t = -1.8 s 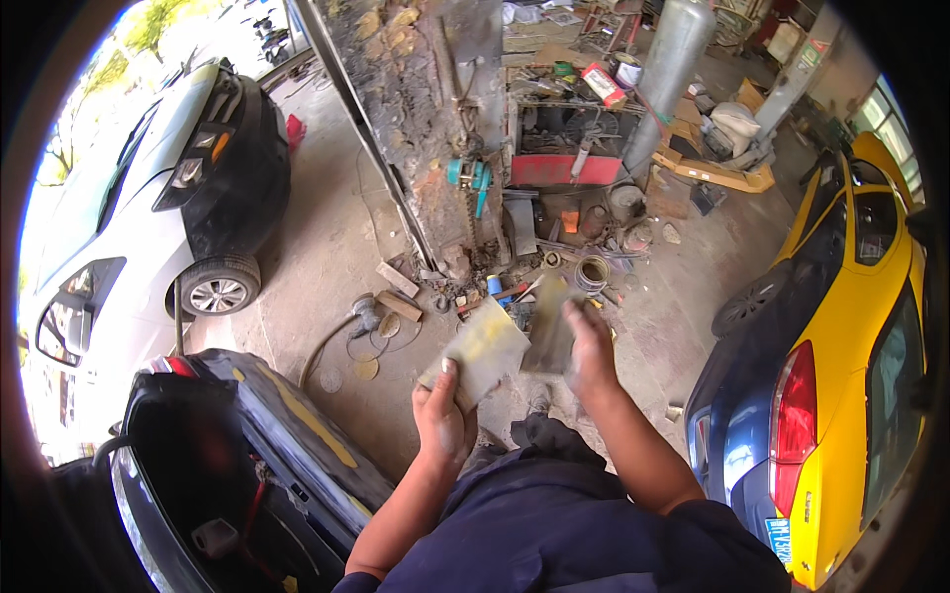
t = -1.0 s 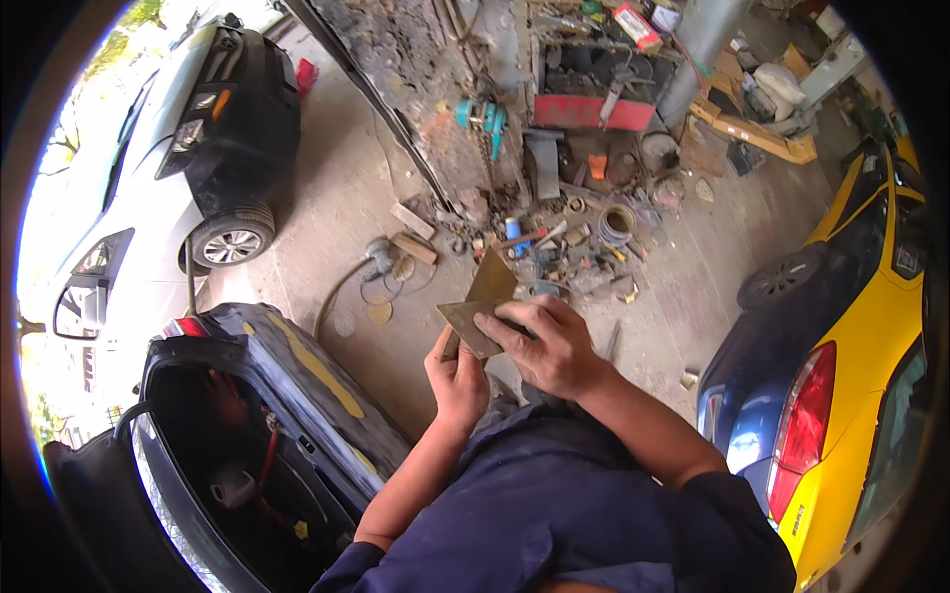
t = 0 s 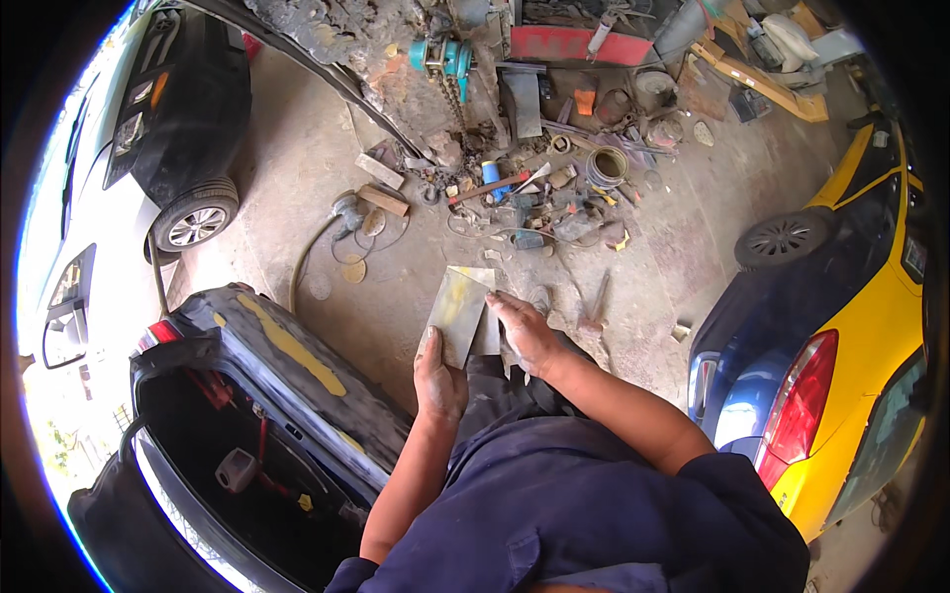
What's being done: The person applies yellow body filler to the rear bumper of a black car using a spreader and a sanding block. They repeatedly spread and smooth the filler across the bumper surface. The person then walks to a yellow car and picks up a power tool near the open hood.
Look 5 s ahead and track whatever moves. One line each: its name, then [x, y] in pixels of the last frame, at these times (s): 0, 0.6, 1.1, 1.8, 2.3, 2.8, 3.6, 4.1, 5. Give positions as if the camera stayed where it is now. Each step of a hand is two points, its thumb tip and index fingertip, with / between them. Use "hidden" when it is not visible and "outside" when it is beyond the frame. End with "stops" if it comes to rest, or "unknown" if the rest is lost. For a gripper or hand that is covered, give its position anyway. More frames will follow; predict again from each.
metal filler spreader with yellow smear: [457, 313] [504, 250] hidden hidden hidden hidden hidden hidden hidden
dark metal filler spreader: [487, 319] [498, 275] hidden hidden hidden hidden hidden hidden hidden
cordless impact wrench: hidden hidden [275, 416] [275, 416] [275, 416] [275, 416] [283, 429] [263, 426] [833, 314]
left hand: [432, 328]/[448, 309] [444, 335]/[433, 322] [440, 434]/[447, 439] [565, 480]/[566, 469] [554, 492]/[546, 478] [359, 478]/[358, 474] [293, 427]/[295, 428] [300, 443]/[278, 440] [559, 225]/[541, 207]
right hand: [493, 297]/[476, 298] [511, 252]/[507, 251] [619, 344]/[626, 349] [635, 276]/[639, 280] [634, 288]/[636, 289] [566, 342]/[569, 341] [570, 368]/[570, 369] [392, 389]/[380, 360] [799, 306]/[809, 296]

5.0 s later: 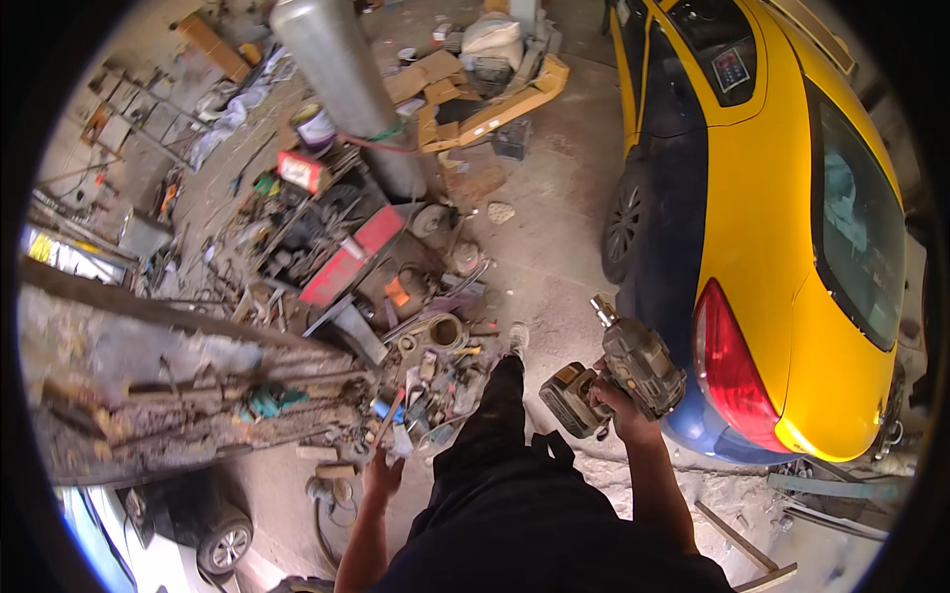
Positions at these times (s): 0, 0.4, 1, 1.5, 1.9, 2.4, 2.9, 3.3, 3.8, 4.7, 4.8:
cordless impact wrench: [623, 374] [627, 173] [611, 27] outside outside outside outside outside outside outside outside
left hand: [404, 460]/[388, 454] [442, 259]/[431, 261] [572, 7]/[587, 14] outside outside outside outside outside outside outside outside
right hand: [593, 388]/[601, 363] [604, 205]/[608, 181] [600, 57]/[595, 52] [613, 14]/[611, 15] outside outside outside outside outside outside outside

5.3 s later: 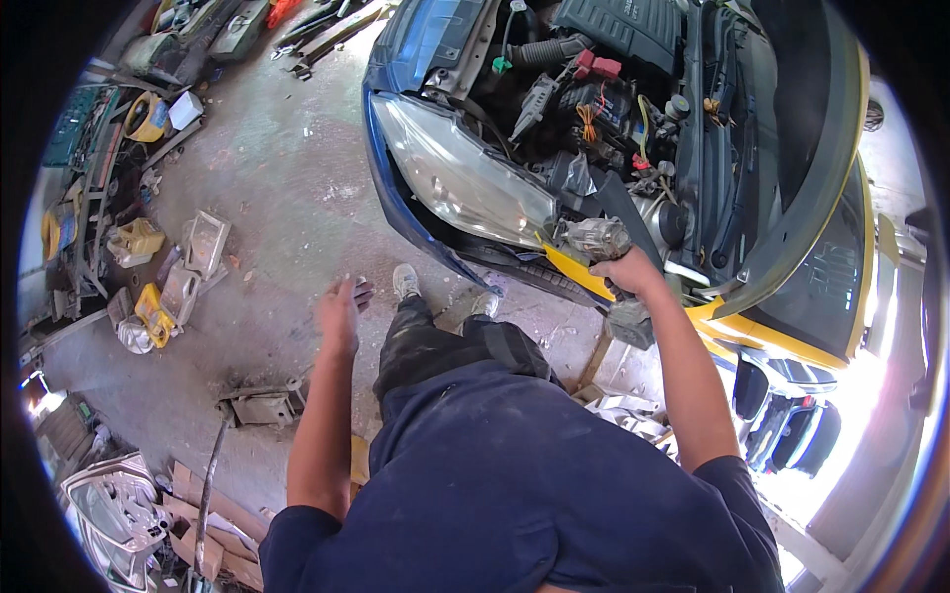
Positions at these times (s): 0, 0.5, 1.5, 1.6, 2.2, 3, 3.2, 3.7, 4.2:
cordless impact wrench: [609, 259] [605, 262] [602, 282] [603, 283] [595, 274] [477, 121] [476, 114] [470, 99] [484, 137]
small dark bolt: hidden hidden hidden hidden [489, 196] [239, 223] [257, 216] hidden hidden
left hand: [349, 277]/[360, 281] [489, 259]/[482, 258] [559, 250]/[568, 243] [559, 250]/[567, 243] [491, 205]/[494, 198] [235, 226]/[235, 222] [251, 219]/[251, 216] [305, 170]/[311, 167] [418, 132]/[418, 129]
right hand: [592, 268]/[599, 260] [589, 276]/[599, 265] [586, 294]/[587, 278] [585, 297]/[586, 282] [575, 289]/[578, 274] [458, 128]/[466, 134] [460, 127]/[468, 130] [472, 111]/[483, 113] [465, 146]/[483, 146]

